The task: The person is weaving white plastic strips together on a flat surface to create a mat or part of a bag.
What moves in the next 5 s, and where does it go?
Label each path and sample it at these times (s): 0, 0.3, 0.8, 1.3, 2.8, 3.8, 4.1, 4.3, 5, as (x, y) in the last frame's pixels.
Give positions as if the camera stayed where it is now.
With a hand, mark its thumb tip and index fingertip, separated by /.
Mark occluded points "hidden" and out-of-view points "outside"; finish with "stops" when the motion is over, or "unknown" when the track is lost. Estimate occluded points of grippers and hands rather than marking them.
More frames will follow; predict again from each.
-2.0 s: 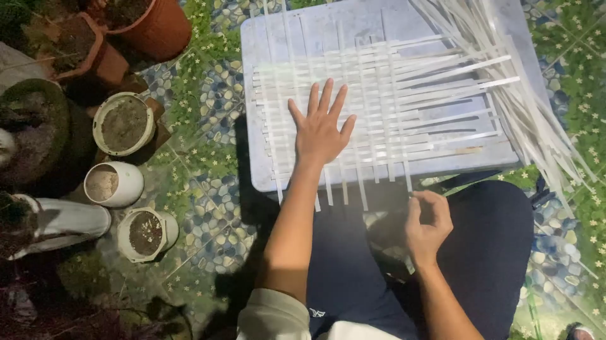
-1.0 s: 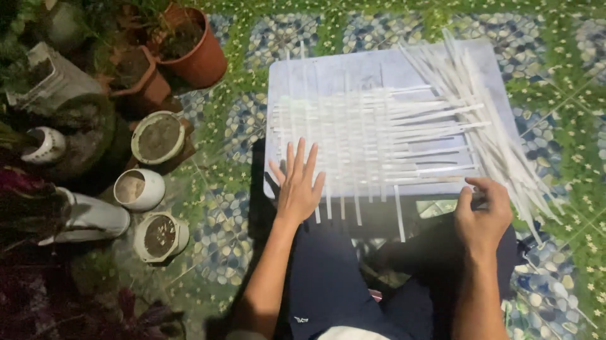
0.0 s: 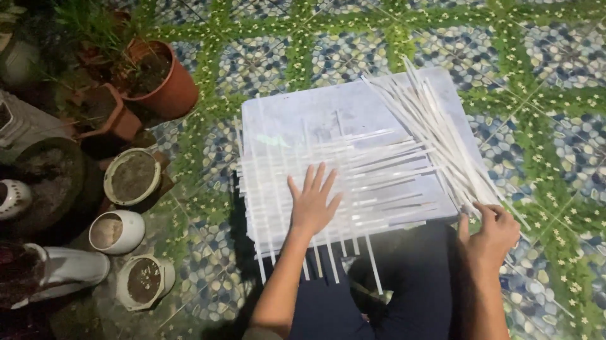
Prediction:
woven white plastic strip mat: (317, 194) (308, 200) (307, 199) (308, 198) (303, 195) stops
long white plastic strip: hidden hidden (484, 204) hidden (418, 137) (407, 125) (410, 125) (411, 120) (409, 128)
left hand: (341, 195)/(335, 169) (334, 204)/(329, 178) (329, 184)/(321, 160) stops
right hand: (464, 215)/(473, 205) (468, 218)/(470, 210) (517, 235)/(514, 240) unknown

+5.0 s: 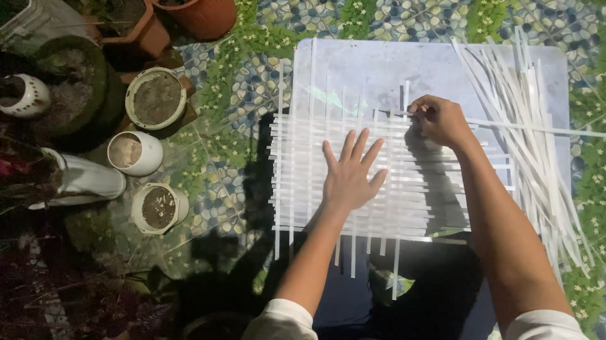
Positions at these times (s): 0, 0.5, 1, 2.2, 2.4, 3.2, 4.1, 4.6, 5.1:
long white plastic strip: (504, 125) (503, 116) (501, 118) (491, 126) (488, 125) (475, 124) (473, 119) (467, 116) (464, 116)
left hand: (385, 170)/(381, 141) (385, 170)/(381, 141) (385, 170)/(381, 140) (386, 171)/(378, 146) (386, 170)/(377, 148) (384, 169)/(375, 149) (381, 173)/(372, 157) (374, 178)/(368, 164) (369, 185)/(362, 173)
right hand: (420, 117)/(411, 111) (415, 115)/(405, 109) (416, 114)/(407, 110) (388, 111)/(385, 111) (376, 110)/(383, 109) (372, 110)/(381, 108) (377, 111)/(372, 109) (364, 122)/(359, 109) (366, 121)/(362, 108)

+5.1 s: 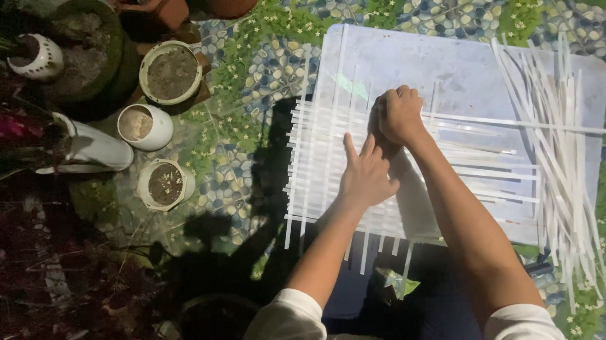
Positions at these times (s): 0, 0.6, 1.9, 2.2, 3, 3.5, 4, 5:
long white plastic strip: (496, 121) (490, 118) (481, 114) (476, 114) (469, 111) (475, 111) (478, 114) (481, 121)
left hand: (389, 182)/(383, 169) (388, 181)/(382, 168) (378, 174)/(375, 175) (377, 181)/(375, 174) (395, 174)/(383, 162) (397, 175)/(389, 159) (400, 173)/(391, 156) (403, 170)/(395, 151)
right hand: (390, 116)/(388, 102) (386, 120)/(385, 102) (371, 102)/(369, 100) (373, 106)/(370, 99) (381, 87)/(377, 88) (394, 107)/(386, 102) (395, 107)/(389, 106) (404, 108)/(400, 108)

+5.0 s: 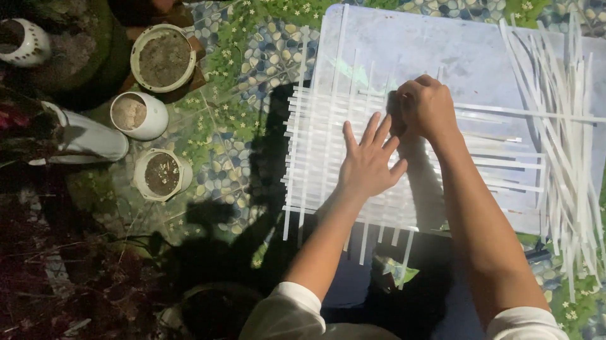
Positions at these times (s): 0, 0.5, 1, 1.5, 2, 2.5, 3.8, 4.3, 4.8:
woven white plastic strip mat: (368, 158) (369, 158) (369, 158) (368, 158) (367, 158) (368, 157) (374, 157) (375, 166) (373, 186)
long white plastic strip: (487, 109) (485, 108) (488, 108) (483, 107) (478, 110) (487, 111) (498, 133) (498, 144) (507, 160)
left hand: (405, 161)/(396, 141) (406, 160)/(397, 139) (401, 164)/(391, 150) (394, 168)/(388, 148) (401, 162)/(391, 140) (410, 158)/(402, 131) (411, 158)/(409, 126) (410, 165)/(408, 132) (399, 163)/(391, 133)
right hand: (406, 96)/(402, 95) (410, 97)/(404, 98) (388, 102)/(386, 93) (377, 94)/(383, 91) (376, 91)/(387, 89) (413, 100)/(409, 94) (460, 108)/(455, 105) (454, 126)/(453, 120) (464, 144)/(460, 137)

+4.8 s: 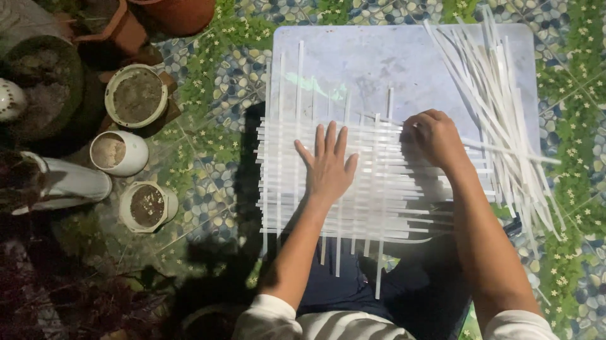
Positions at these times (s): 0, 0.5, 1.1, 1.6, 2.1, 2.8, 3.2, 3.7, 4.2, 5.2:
long white plastic strip: (451, 138) (455, 132) (454, 132) (457, 119) (455, 116) (452, 119) (450, 119) (448, 116) (446, 114) (435, 106)
left hand: (356, 155)/(345, 129) (355, 155)/(343, 129) (355, 155)/(343, 129) (355, 155)/(342, 128) (355, 155)/(342, 130) (351, 157)/(340, 135) (351, 156)/(340, 134) (350, 160)/(340, 138) (348, 165)/(340, 145) (347, 164)/(339, 144)
right hand: (412, 129)/(408, 124) (418, 125)/(413, 120) (381, 118)/(376, 111) (372, 117)/(367, 118) (363, 121)/(359, 117) (338, 113)/(345, 110) (339, 112)/(343, 109) (338, 116)/(338, 112) (342, 113)/(344, 111) (330, 110)/(326, 103)

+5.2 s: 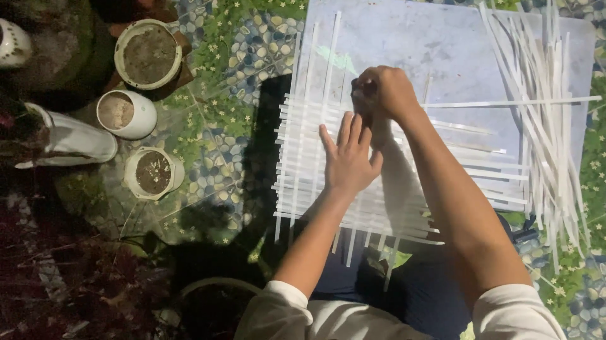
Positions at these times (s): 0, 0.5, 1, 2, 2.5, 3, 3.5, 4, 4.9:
woven white plastic strip mat: (356, 165) (356, 166) (356, 166) (355, 167) (355, 167) (357, 166) (356, 166) (356, 166) (365, 177)
long white plastic strip: (481, 104) (481, 112) (479, 116) (452, 110) (451, 109) (446, 111) (435, 102) (429, 103) (437, 103)
left hand: (376, 156)/(369, 134) (376, 153)/(369, 134) (374, 161)/(366, 141) (357, 159)/(359, 158) (357, 156)/(359, 153) (358, 157)/(360, 157) (352, 161)/(350, 157) (350, 169)/(343, 171) (351, 140)/(350, 126)
right hand: (362, 95)/(360, 88) (360, 97)/(359, 90) (360, 97)/(356, 92) (340, 91)/(334, 87) (339, 91)/(333, 86) (342, 90)/(337, 83) (328, 98)/(319, 88) (317, 99)/(315, 87) (329, 105)/(323, 95)

